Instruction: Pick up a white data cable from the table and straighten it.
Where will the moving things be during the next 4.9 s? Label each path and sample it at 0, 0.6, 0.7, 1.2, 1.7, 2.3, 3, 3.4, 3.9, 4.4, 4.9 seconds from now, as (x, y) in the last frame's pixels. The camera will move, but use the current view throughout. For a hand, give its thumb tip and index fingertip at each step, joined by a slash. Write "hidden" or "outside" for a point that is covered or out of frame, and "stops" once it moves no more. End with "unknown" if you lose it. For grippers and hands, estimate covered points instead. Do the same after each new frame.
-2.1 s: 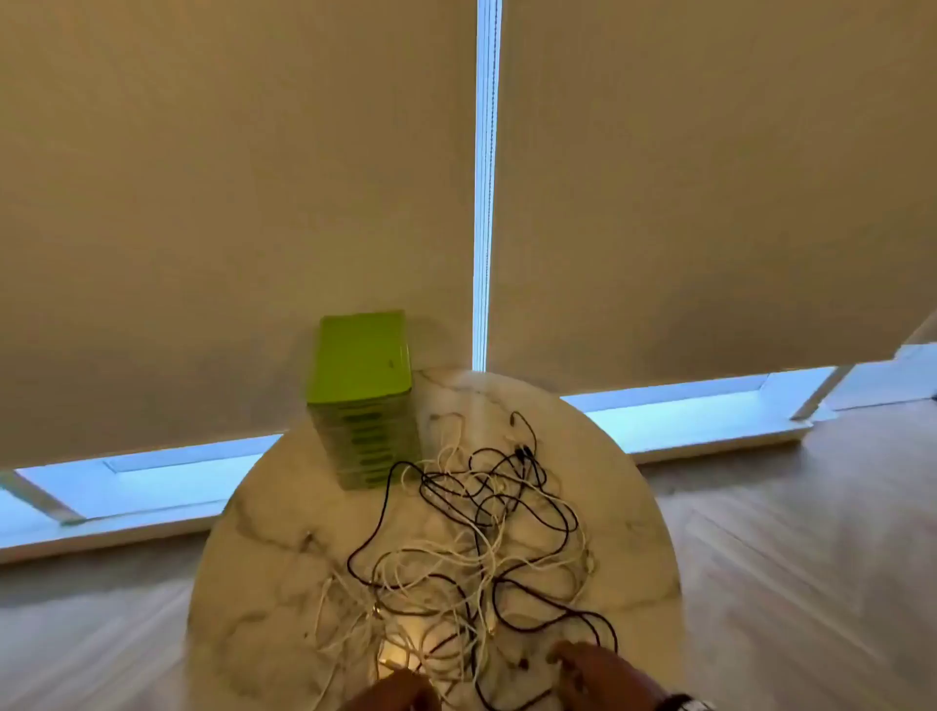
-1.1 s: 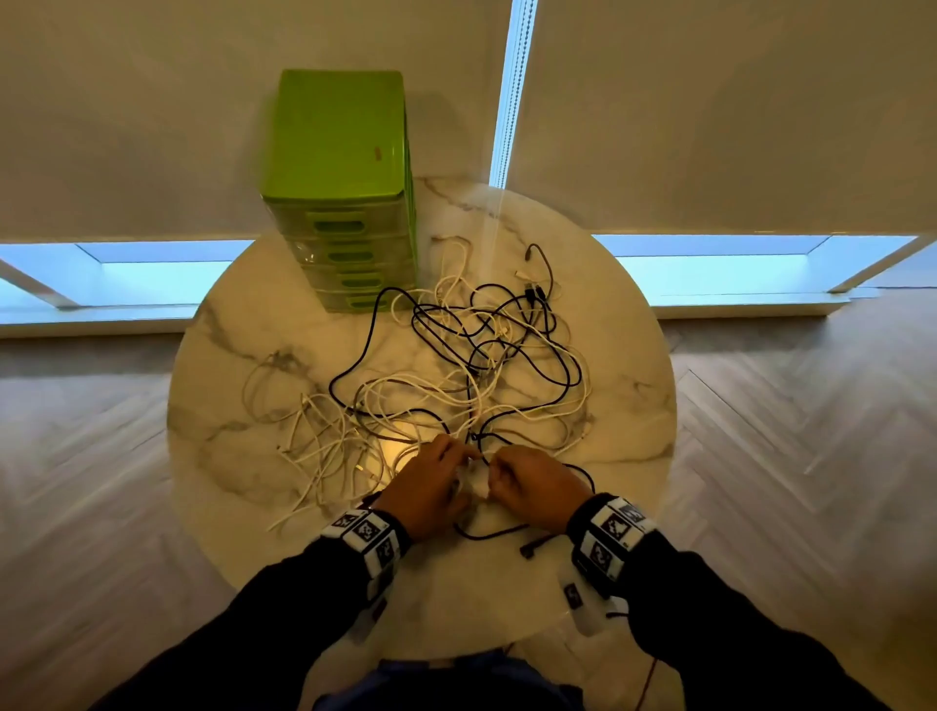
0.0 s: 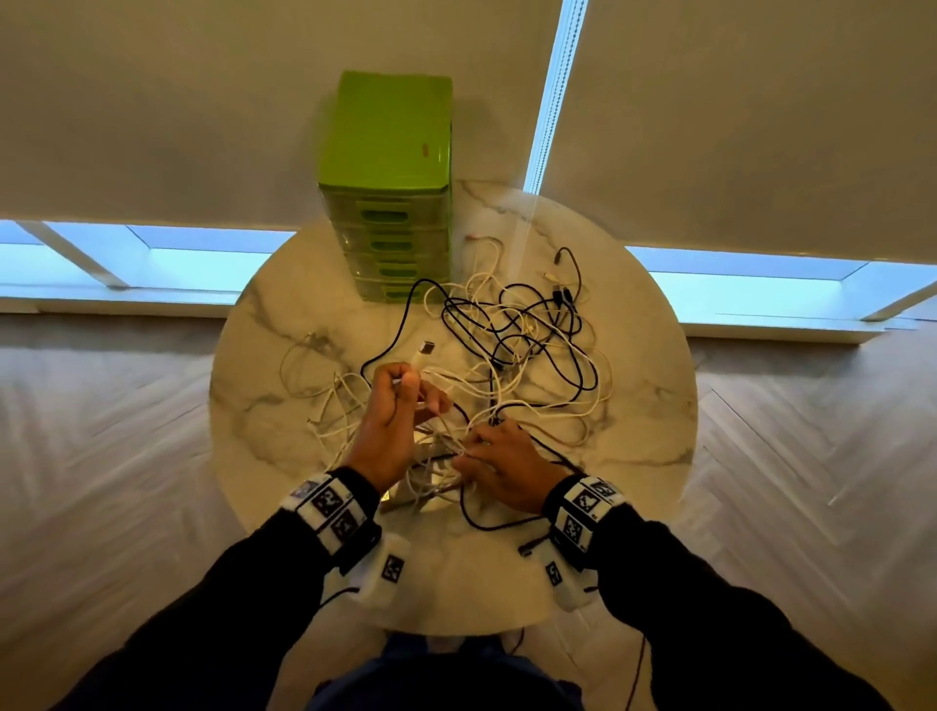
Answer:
white data cable: (444, 416) (418, 378) (412, 396) (405, 389) (412, 386) (407, 381) (601, 471) (658, 526) (606, 472) (609, 445) (576, 453)
left hand: (409, 373)/(420, 382) (397, 374)/(421, 409) (403, 374)/(435, 411) (289, 292)/(341, 286) (393, 352)/(435, 355) (292, 320)/(313, 322) (600, 379)/(608, 407) (663, 465)/(673, 486) (630, 419)/(650, 441) (582, 373)/(574, 381) (557, 392)/(544, 398)
right hand: (454, 460)/(461, 471) (438, 395)/(447, 420) (420, 413)/(417, 429) (479, 427)/(490, 458) (410, 415)/(415, 440) (480, 386)/(495, 417) (685, 521)/(668, 496) (614, 543)/(617, 500) (598, 526)/(605, 471) (670, 468)/(667, 485) (564, 552)/(568, 561)

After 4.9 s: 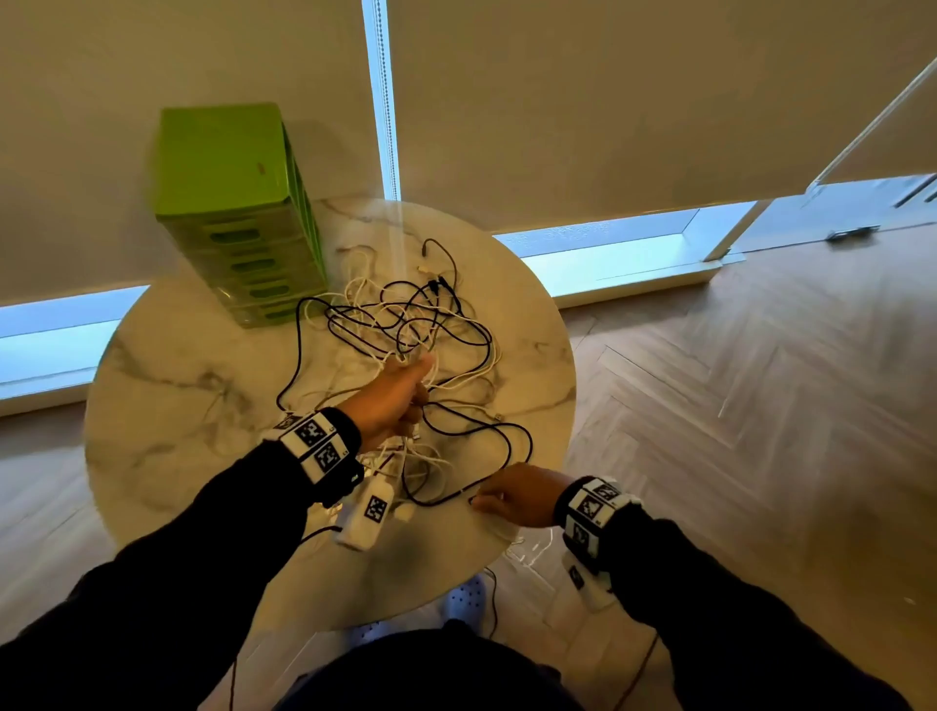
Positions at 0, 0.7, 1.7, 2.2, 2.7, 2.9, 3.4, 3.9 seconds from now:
white data cable: (461, 406) (433, 376) (345, 425) (364, 449) (345, 453) (326, 455) (246, 436) (327, 458)
white data cable: hidden (420, 388) (357, 389) (382, 383) (360, 380) (343, 391) (321, 427) (333, 375)
left hand: (430, 356)/(425, 368) (385, 355)/(399, 384) (329, 357)/(345, 364) (342, 387)/(349, 397) (319, 357)/(360, 368) (276, 340)/(307, 363) (175, 300)/(204, 347) (294, 340)/(345, 370)
right hand: (476, 499)/(486, 509) (477, 402)/(481, 393) (359, 392)/(352, 384) (367, 349)/(381, 331) (347, 381)/(368, 379) (360, 394)/(367, 417) (411, 436)/(415, 462) (328, 388)/(341, 425)

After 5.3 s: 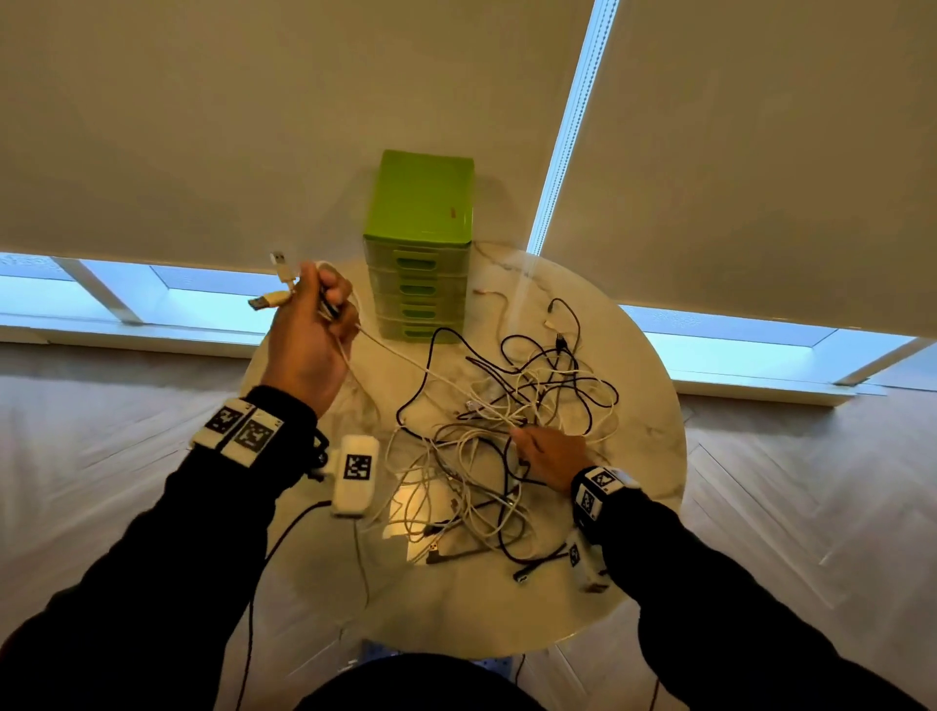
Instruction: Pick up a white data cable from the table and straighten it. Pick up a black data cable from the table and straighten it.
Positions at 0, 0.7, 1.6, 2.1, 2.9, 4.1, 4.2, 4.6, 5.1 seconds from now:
white data cable: (356, 384) (426, 435) (559, 485) (601, 472) (559, 467) (544, 404) (529, 415) (511, 445) (522, 446)
white data cable: (432, 374) (489, 387) (618, 472) (675, 458) (632, 423) (551, 403) (534, 419) (518, 453) (541, 460)
left hand: (310, 264)/(332, 284) (462, 314)/(477, 334) (624, 391)/(639, 426) (659, 413)/(668, 449) (593, 380)/(606, 414) (506, 307)/(509, 331) (513, 313)/(513, 330) (527, 359)/(518, 362) (524, 367)/(518, 363)
right hand: (509, 428)/(516, 453) (515, 411)/(515, 444) (701, 532)/(695, 526) (672, 477)/(662, 497) (645, 450)/(634, 461) (564, 418)/(561, 458) (526, 435)/(528, 470) (543, 411)/(536, 443) (558, 351)/(564, 337)

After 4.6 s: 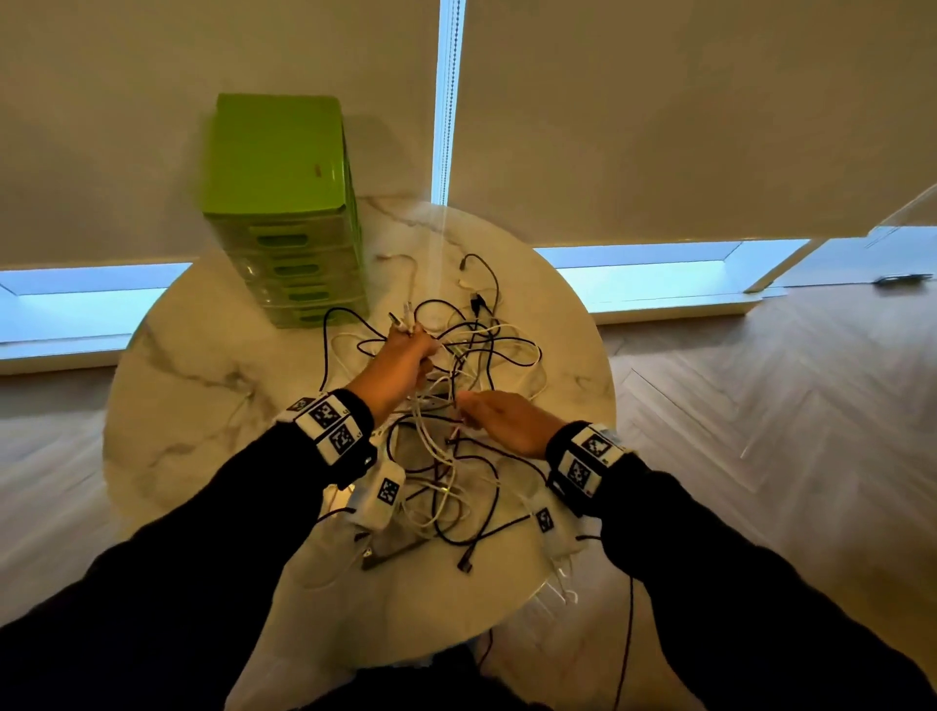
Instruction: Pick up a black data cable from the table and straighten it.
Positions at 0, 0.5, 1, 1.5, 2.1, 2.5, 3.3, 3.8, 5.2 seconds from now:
white data cable: (426, 437) (442, 431) (444, 446) (441, 454) (444, 460) (421, 465) (399, 448) (355, 447) (400, 459)
white data cable: (435, 444) (464, 442) (472, 456) (465, 464) (472, 470) (448, 477) (428, 457) (386, 469) (424, 477)
black data cable: (468, 337) (468, 337) (468, 337) (446, 329) (467, 276) (430, 331) (371, 366) (327, 379) (377, 347)
left hand: (432, 337)/(419, 344) (435, 341)/(426, 340) (429, 354)/(420, 355) (436, 371)/(424, 371) (396, 347)/(420, 364) (384, 353)/(392, 367) (310, 308)/(366, 343) (238, 250)/(272, 303) (342, 295)/(357, 317)
right hand: (456, 393)/(457, 425) (475, 312)/(481, 296) (498, 310)/(499, 309) (464, 324)/(475, 327) (464, 220)/(466, 221) (401, 369)/(405, 374) (420, 362)/(428, 385) (455, 312)/(463, 331) (399, 360)/(413, 372)

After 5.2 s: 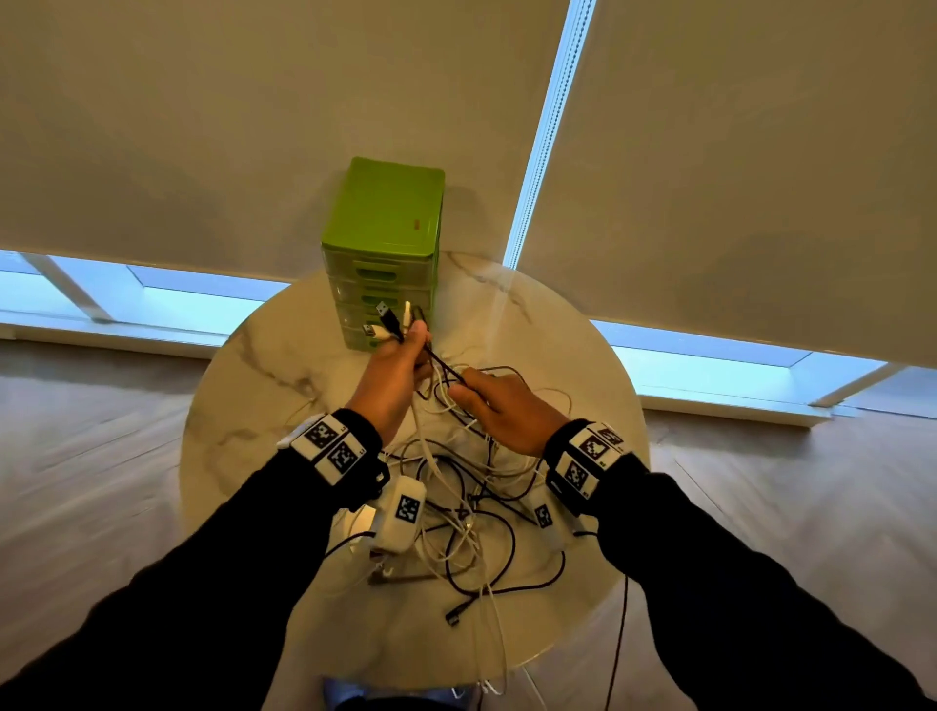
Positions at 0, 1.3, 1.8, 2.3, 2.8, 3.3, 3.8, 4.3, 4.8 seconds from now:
white data cable: (436, 476) (557, 574) (564, 591) (548, 559) (509, 523) (484, 440) (364, 550) (309, 627) (316, 618)
white data cable: (454, 498) (565, 603) (580, 610) (565, 590) (518, 539) (495, 448) (371, 576) (337, 655) (317, 632)
black data cable: (444, 367) (605, 498) (593, 578) (569, 484) (508, 513) (481, 439) (368, 542) (351, 627) (342, 646)
gray-brown braided cable: (410, 578) (410, 578) (410, 578) (410, 578) (410, 578) (410, 578) (410, 578) (410, 578) (405, 519)
left hand: (418, 324)/(427, 344) (621, 437)/(610, 466) (599, 406)/(604, 447) (564, 402)/(564, 455) (532, 368)/(516, 410) (437, 339)/(432, 374) (422, 425)/(393, 446) (345, 469)/(311, 500) (356, 475)/(330, 507)
right hand: (453, 389)/(462, 403) (585, 548)/(591, 529) (675, 633)/(698, 594) (571, 498)/(571, 510) (511, 589)/(506, 504) (523, 464)/(535, 474) (439, 613)/(404, 576) (404, 564)/(416, 572) (418, 528)/(424, 525)

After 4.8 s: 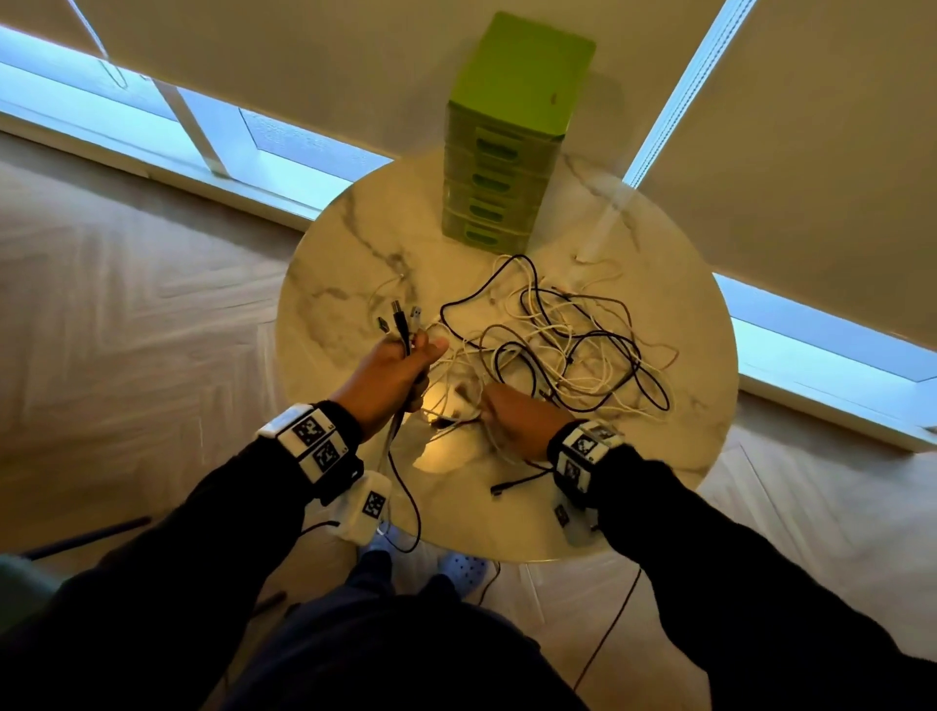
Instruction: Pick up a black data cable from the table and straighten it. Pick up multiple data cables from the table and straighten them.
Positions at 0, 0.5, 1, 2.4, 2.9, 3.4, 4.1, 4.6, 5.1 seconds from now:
white data cable: (385, 454) (449, 402) (428, 378) (365, 289) (395, 371) (398, 330) (359, 290) (405, 323) (550, 379)
white data cable: (384, 466) (444, 416) (423, 392) (365, 302) (391, 380) (393, 340) (354, 305) (398, 333) (538, 390)
black data cable: (403, 484) (437, 415) (421, 406) (380, 362) (411, 351) (351, 430) (345, 303) (391, 333) (520, 380)
gray-brown braided cable: (471, 403) (505, 277) (475, 318) (455, 287) (476, 328) (478, 286) (412, 264) (481, 242) (677, 415)
left hand: (442, 342)/(414, 363) (502, 296)/(489, 303) (456, 242)/(469, 290) (332, 99)/(355, 144) (469, 261)/(475, 310) (429, 188)/(448, 229) (362, 110)/(368, 156) (477, 171)/(493, 221) (667, 233)/(660, 279)
right hand: (483, 414)/(488, 414) (512, 292)/(513, 290) (486, 337)/(489, 367) (535, 360)/(531, 391) (492, 272)/(485, 298) (502, 325)/(500, 351) (547, 327)/(536, 326) (488, 261)/(482, 274) (709, 472)/(708, 477)

